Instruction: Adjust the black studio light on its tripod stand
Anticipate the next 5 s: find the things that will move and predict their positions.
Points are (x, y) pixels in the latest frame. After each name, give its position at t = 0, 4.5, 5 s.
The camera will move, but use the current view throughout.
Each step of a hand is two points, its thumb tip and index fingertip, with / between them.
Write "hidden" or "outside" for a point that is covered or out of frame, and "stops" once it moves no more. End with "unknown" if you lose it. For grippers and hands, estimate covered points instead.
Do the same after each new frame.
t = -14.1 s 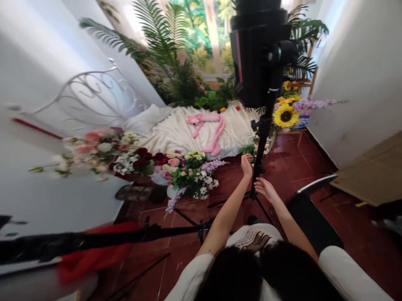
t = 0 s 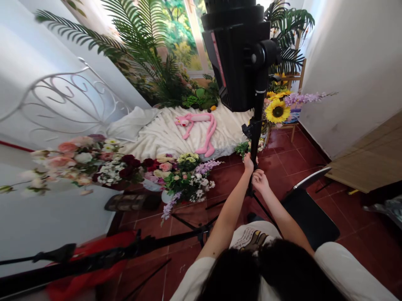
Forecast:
black dome-reflector studio light on stand: (85, 262) outside outside
black cylindrical LED studio light on stand: (260, 92) (247, 167) (247, 167)
left hand: (250, 150)/(254, 158) (109, 259)/(134, 242) (107, 261)/(134, 239)
right hand: (257, 172)/(263, 173) (125, 239)/(133, 231) (128, 237)/(131, 233)

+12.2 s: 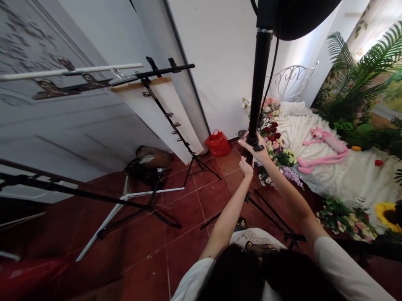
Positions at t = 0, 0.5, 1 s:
black dome-reflector studio light on stand: (258, 88) (257, 113) (258, 108)
right hand: (239, 142)/(243, 136) (239, 154)/(245, 154) (249, 168)/(253, 162)

